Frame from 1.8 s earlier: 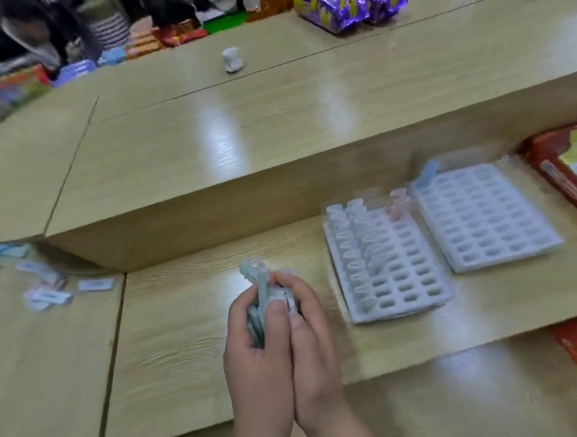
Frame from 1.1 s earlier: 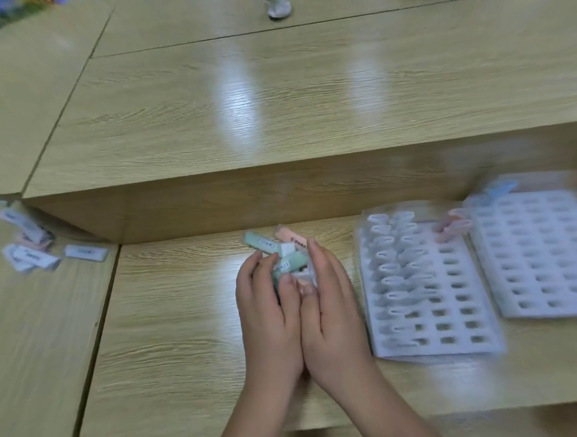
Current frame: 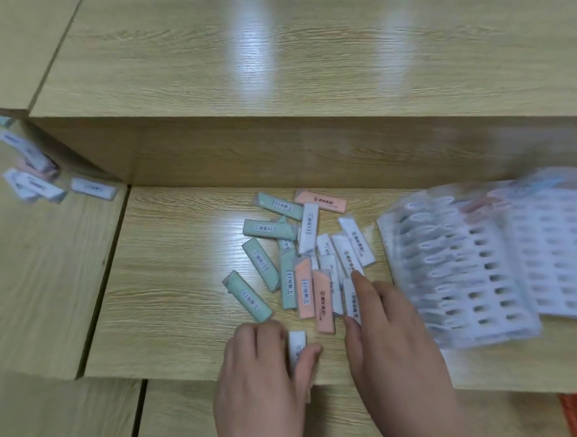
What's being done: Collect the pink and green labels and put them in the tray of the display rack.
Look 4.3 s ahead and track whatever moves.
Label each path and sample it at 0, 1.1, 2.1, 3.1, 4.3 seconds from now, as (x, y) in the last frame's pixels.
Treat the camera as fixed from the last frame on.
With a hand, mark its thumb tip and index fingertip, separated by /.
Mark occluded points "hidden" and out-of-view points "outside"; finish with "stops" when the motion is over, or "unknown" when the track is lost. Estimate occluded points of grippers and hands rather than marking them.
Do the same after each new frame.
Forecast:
white label: (298, 350) (466, 313) (500, 312) hidden hidden
white label: (351, 300) (522, 287) hidden hidden hidden
white label: (334, 285) (334, 285) (334, 285) (334, 285) (319, 262)
left hand: (323, 345)/(285, 331) (481, 319)/(474, 241) (500, 316)/(505, 301) (464, 326)/(470, 320) (333, 268)/(309, 247)
right hand: (349, 333)/(359, 281) (529, 299)/(542, 271) (506, 302)/(482, 290) (493, 303)/(478, 296) (367, 278)/(369, 240)

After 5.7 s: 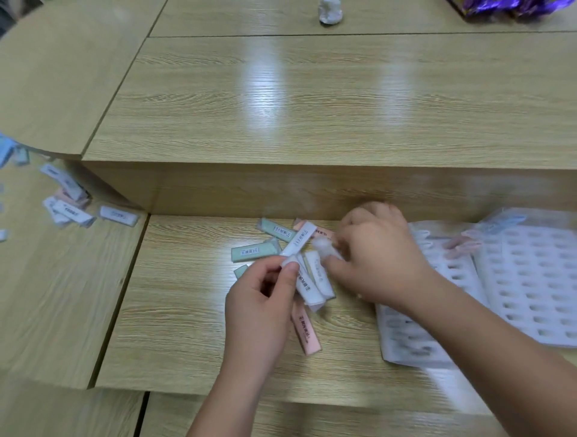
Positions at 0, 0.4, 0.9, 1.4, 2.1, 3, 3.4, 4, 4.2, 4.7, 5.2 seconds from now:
white label: (298, 241) (298, 241) (298, 241) (298, 241) (298, 241) (298, 241) (298, 241) (291, 236) (295, 222) (455, 257) (452, 251)
white label: (304, 282) (421, 290) (463, 348) (462, 350) hidden hidden hidden hidden hidden hidden hidden
white label: (326, 250) (510, 263) (495, 305) (499, 321) (450, 233) (443, 243) hidden hidden hidden hidden hidden
white label: (319, 274) (319, 274) (319, 274) (319, 274) (319, 274) (319, 274) (319, 274) (303, 259) (338, 260) (472, 245) (450, 239)
left hand: (291, 263)/(298, 265) (438, 303)/(436, 305) (465, 352)/(464, 336) (465, 359)/(457, 343) (413, 345)/(428, 332) (446, 367)/(454, 352) (292, 272)/(282, 259) (285, 242)/(282, 241) (294, 231)/(293, 231) (471, 264)/(472, 255) (449, 261)/(451, 256)
right hand: (320, 254)/(336, 253) (507, 283)/(501, 242) (485, 315)/(494, 315) (492, 329)/(499, 316) (461, 234)/(456, 225) (459, 238)/(452, 239) (325, 276)/(336, 255) (336, 273)/(334, 271) (356, 290)/(366, 278) (500, 241)/(493, 238) (471, 240)/(462, 233)

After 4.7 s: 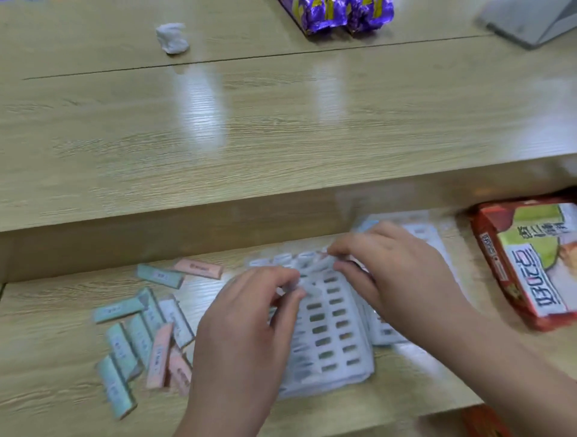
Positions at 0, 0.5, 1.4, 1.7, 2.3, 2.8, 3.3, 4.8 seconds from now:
pink label: (198, 268) (198, 268) (198, 268) (183, 265) (180, 256) (362, 251) (339, 265) (334, 272)
pink label: (160, 356) (160, 356) (160, 342) (160, 337) (125, 328) (319, 279) (336, 280) (335, 284)
pink label: (180, 371) (180, 371) (180, 371) (180, 371) (180, 371) (180, 371) (180, 371) (184, 360)
white label: (290, 285) (309, 271) hidden hidden hidden hidden hidden hidden
white label: (323, 262) (309, 257) hidden hidden hidden hidden hidden hidden
left hand: (303, 291)/(300, 282) (305, 282)/(304, 277) (210, 306)/(211, 290) (163, 340)/(147, 338) (134, 322)/(121, 337) (325, 284)/(330, 279) (339, 284)/(334, 277) (186, 356)/(168, 362)
right hand: (339, 257)/(338, 253) (324, 257)/(316, 250) (248, 261)/(231, 254) (170, 263)/(183, 260) (158, 267)/(164, 253) (363, 250)/(359, 261) (349, 267)/(341, 261) (173, 325)/(191, 297)

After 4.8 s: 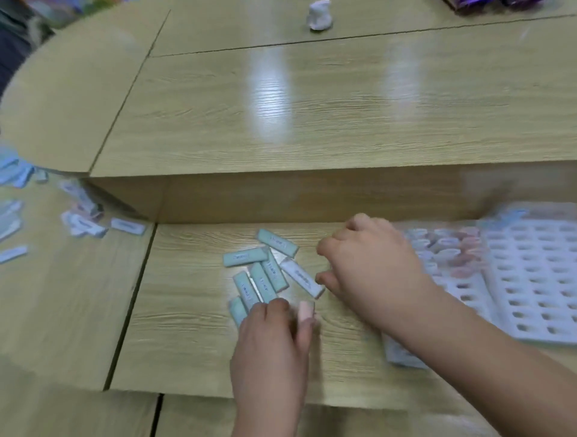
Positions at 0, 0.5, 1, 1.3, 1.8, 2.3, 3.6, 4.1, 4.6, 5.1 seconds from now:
green label: (278, 242) (278, 242) (278, 242) (278, 242) (278, 242) (278, 242) (278, 242) (278, 242) (277, 244) (557, 227)
green label: (246, 257) (246, 257) (246, 257) (246, 257) (246, 257) (246, 257) (246, 257) (246, 257) (233, 251) (393, 231)
pink label: (306, 314) (291, 308) (445, 282) (472, 286) (464, 287) (475, 282) (473, 281) (467, 281) stops
white label: (302, 278) (301, 259) (485, 256) (457, 263) (456, 245) hidden hidden hidden hidden hidden
left hand: (317, 308)/(295, 312) (297, 301)/(287, 307) (477, 291)/(482, 289) (507, 300)/(518, 288) (490, 296)/(508, 286) (501, 294)/(496, 273) (431, 291)/(416, 251) (235, 303)/(221, 282) (225, 260)/(225, 256) (401, 258)/(421, 234)
right hand: (310, 278)/(324, 258) (292, 263)/(298, 251) (498, 248)/(507, 238) (465, 265)/(466, 255) (500, 250)/(472, 242) (505, 277)/(495, 268) (498, 277)/(495, 272) (278, 270)/(278, 240) (282, 245)/(282, 242) (543, 243)/(544, 211)

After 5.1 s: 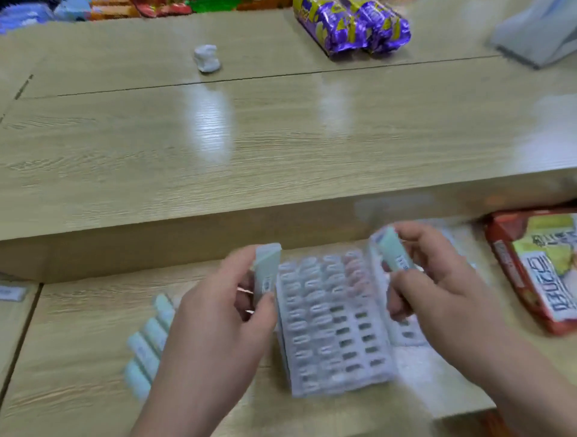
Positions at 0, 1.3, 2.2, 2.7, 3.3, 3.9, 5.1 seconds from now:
green label: (395, 252) (457, 224) (460, 227) hidden hidden hidden (464, 225)
green label: (266, 272) (451, 230) hidden hidden hidden hidden hidden
green label: (138, 380) hidden hidden hidden (115, 376) (237, 305) (478, 240)
green label: (165, 310) (165, 310) (165, 310) (165, 310) (167, 302) (358, 251) (475, 234)
left hand: (276, 297)/(284, 275) (455, 231)/(457, 223) (456, 239)/(447, 232) (194, 336)/(191, 331) (126, 371)/(112, 362) (246, 301)/(243, 284) (477, 242)/(487, 233)
right hand: (389, 266)/(375, 244) (473, 221)/(466, 214) (482, 226)/(469, 215) (246, 318)/(234, 301) (163, 307)/(166, 290) (362, 244)/(363, 238) (491, 232)/(479, 228)

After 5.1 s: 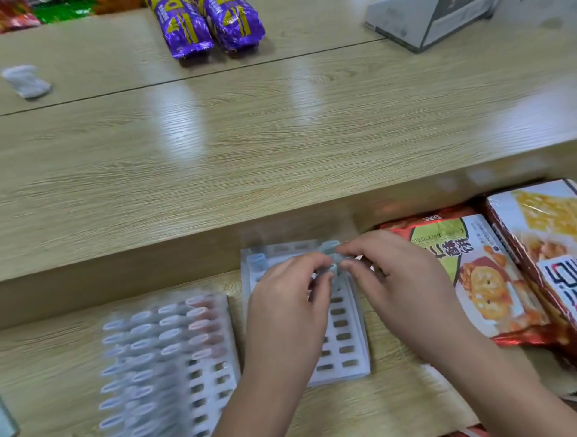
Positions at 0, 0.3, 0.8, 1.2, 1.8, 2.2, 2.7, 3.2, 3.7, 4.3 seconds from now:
green label: (330, 271) (330, 274) hidden hidden hidden hidden hidden hidden (339, 287) (339, 287)
green label: (339, 259) (340, 258) hidden hidden hidden hidden hidden hidden (337, 274) (337, 274)
green label: outside outside outside outside outside outside outside (126, 340) (316, 288) (332, 296)
green label: outside outside outside outside outside outside outside (209, 337) (371, 275) (347, 281)
left hand: (329, 273)/(335, 263) (329, 279)/(337, 268) (331, 288)/(333, 288) (187, 323)/(183, 303) outside outside outside (115, 353)/(97, 361) (315, 287)/(327, 294) (333, 304)/(336, 293)
right hand: (347, 258)/(339, 254) (348, 259)/(339, 251) (356, 272)/(338, 265) (254, 290)/(239, 281) outside outside outside (187, 319)/(186, 321) (378, 261)/(383, 258) (354, 281)/(352, 273)

